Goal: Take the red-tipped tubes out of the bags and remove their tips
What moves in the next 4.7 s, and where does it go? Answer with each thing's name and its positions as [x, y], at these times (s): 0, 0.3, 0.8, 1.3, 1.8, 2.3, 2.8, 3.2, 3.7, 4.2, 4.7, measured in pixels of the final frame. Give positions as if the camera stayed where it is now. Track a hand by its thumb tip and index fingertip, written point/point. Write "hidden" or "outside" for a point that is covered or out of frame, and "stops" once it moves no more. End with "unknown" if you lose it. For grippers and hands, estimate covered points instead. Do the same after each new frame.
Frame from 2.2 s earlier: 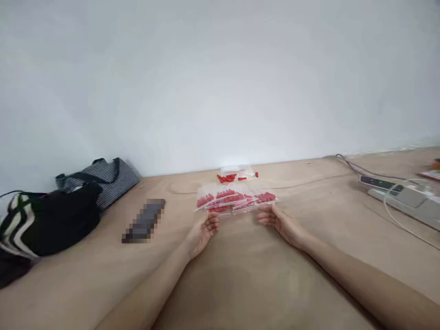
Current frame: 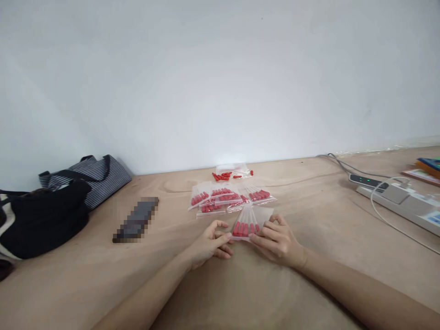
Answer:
clear zip bag: [250, 224] [245, 230] [245, 232] [250, 226] [250, 226] [247, 232] [241, 235] [242, 243] [244, 244] [234, 241] [233, 236]
left hand: [234, 235]/[228, 229] [233, 231]/[224, 222] [235, 232]/[224, 219] [236, 234]/[227, 221] [234, 235]/[229, 221] [230, 237]/[226, 225] [225, 234]/[223, 232] [230, 246]/[233, 241] [235, 259]/[244, 237] [233, 255]/[236, 228] [232, 246]/[233, 228]
right hand: [254, 242]/[246, 243] [242, 258]/[234, 248] [240, 257]/[233, 229] [232, 238]/[237, 246] [238, 234]/[238, 238] [240, 235]/[235, 222] [248, 245]/[241, 220] [251, 237]/[237, 228] [251, 241]/[250, 230] [253, 234]/[255, 236] [248, 233]/[246, 234]

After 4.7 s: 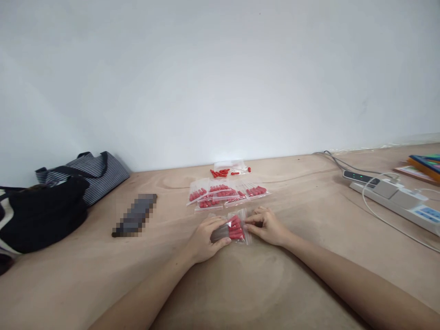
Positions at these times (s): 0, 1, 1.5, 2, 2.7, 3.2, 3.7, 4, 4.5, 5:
clear zip bag: [230, 230] [230, 228] [229, 227] [228, 228] [228, 226] [219, 225] [224, 231] [227, 230] stops
pair of red-tipped tubes: hidden hidden hidden [242, 225] [249, 215] [271, 209] [265, 210] stops
single red-tipped tube: hidden hidden hidden hidden hidden [239, 220] [239, 220] [248, 222] [282, 204] [269, 208]
left hand: [229, 240]/[230, 223] [232, 237]/[231, 222] [230, 234]/[231, 219] [229, 236]/[230, 218] [225, 234]/[226, 218] [217, 232]/[217, 217] [220, 236]/[224, 221] [221, 237]/[224, 223] stops
right hand: [245, 227]/[243, 229] [242, 235]/[241, 226] [241, 234]/[237, 225] [244, 237]/[240, 227] [252, 220]/[248, 214] [274, 213]/[273, 213] [257, 217]/[258, 213] [256, 224]/[254, 224] [292, 205]/[293, 208] [259, 213]/[260, 218]

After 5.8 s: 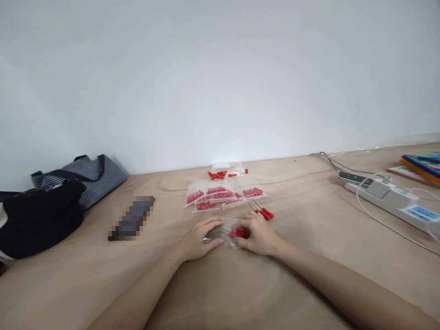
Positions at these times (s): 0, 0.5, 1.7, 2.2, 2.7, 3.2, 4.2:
clear zip bag: [222, 234] [223, 233] [224, 231] [203, 233] [177, 223] stops
clear zip bag: [252, 191] [252, 191] [252, 191] [252, 191] [252, 190] [256, 179] [226, 230]
pair of red-tipped tubes: [234, 234] [239, 232] [269, 206] [265, 210] stops
left hand: [222, 241]/[225, 224] [222, 242]/[225, 225] [225, 235]/[233, 225] [204, 266]/[216, 245] [178, 234]/[185, 219] [212, 230]/[214, 214] [232, 240]/[232, 227]
right hand: [236, 239]/[237, 235] [242, 238]/[243, 234] [268, 205]/[267, 207] [265, 207]/[265, 216] [265, 200]/[261, 196] [270, 181]/[268, 184] [246, 230]/[252, 239]

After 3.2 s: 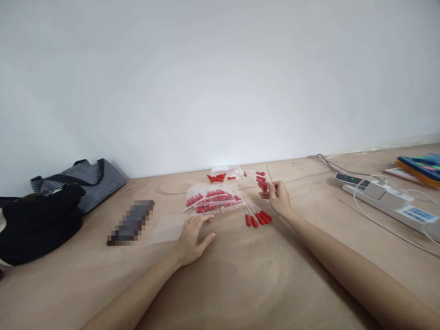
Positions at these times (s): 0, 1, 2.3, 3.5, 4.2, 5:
clear zip bag: [254, 182] [225, 233] [225, 236] [228, 237] [234, 241] [229, 235]
left hand: [212, 233]/[214, 218] [231, 243]/[231, 230] [240, 222]/[237, 232] [240, 225]/[239, 235] [233, 239]/[235, 233] [226, 246]/[232, 226]
right hand: [269, 184]/[266, 187] [246, 233]/[251, 242] [246, 227]/[248, 240] [247, 229]/[251, 241] [251, 236]/[250, 236] [241, 244]/[243, 232]

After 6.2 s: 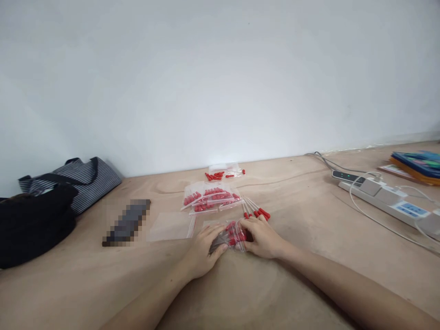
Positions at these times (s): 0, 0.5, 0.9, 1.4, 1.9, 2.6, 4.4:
clear zip bag: [226, 237] [225, 235] [219, 228] [221, 229] [222, 230] [225, 236] [226, 237]
small bunch of red-tipped tubes: hidden [236, 235] [265, 204] [264, 207] stops
small bunch of red-tipped tubes: hidden hidden [224, 232] [224, 232] [224, 232] [224, 232] [235, 237]
left hand: [226, 246]/[229, 229] [225, 245]/[230, 228] [218, 238]/[222, 223] [218, 239]/[222, 224] [219, 240]/[224, 223] [221, 245]/[226, 227] [221, 244]/[229, 226]
right hand: [241, 246]/[243, 237] [239, 241]/[240, 242] [266, 206]/[265, 211] [267, 206]/[270, 213] [267, 207]/[270, 213] [233, 245]/[229, 228] [238, 239]/[238, 240]

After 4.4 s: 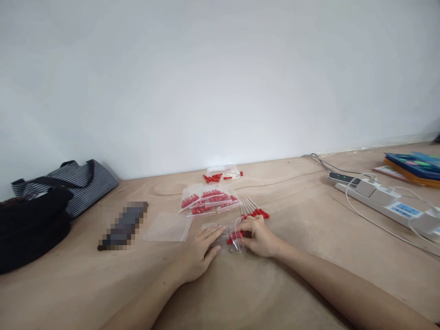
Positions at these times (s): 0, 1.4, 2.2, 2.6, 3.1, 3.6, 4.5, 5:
clear zip bag: [223, 239] [219, 234] [177, 226] [175, 227] [166, 231] [167, 229] stops
clear zip bag: [212, 194] [212, 194] [212, 194] [212, 194] [212, 194] [212, 194] [220, 204] [229, 232]
pair of red-tipped tubes: [244, 212] [244, 212] [244, 212] [247, 217] [244, 206] [242, 202] stops
single red-tipped tube: [252, 214] [252, 214] [252, 214] [253, 215] [250, 207] [248, 203] stops
pair of red-tipped tubes: [253, 210] [253, 210] [253, 210] [258, 214] hidden hidden [252, 198] [255, 200]
small bunch of red-tipped tubes: [259, 210] [259, 210] [259, 210] [263, 209] hidden hidden [257, 197] [259, 198]
small bunch of red-tipped tubes: [232, 239] [271, 200] [265, 208] [270, 204] [270, 204] [270, 203] [262, 196] [262, 197]
left hand: [219, 247]/[227, 228] [215, 240]/[220, 232] [167, 229]/[172, 217] [189, 224]/[193, 212] [189, 226]/[192, 214] [192, 216]/[196, 209] [222, 216]/[221, 223] [230, 268]/[234, 231]
right hand: [235, 241]/[235, 242] [269, 198]/[269, 201] [265, 200]/[265, 210] [248, 237]/[244, 208] [240, 214]/[245, 196] [238, 209]/[245, 192] [246, 206]/[250, 190] [248, 246]/[240, 247]

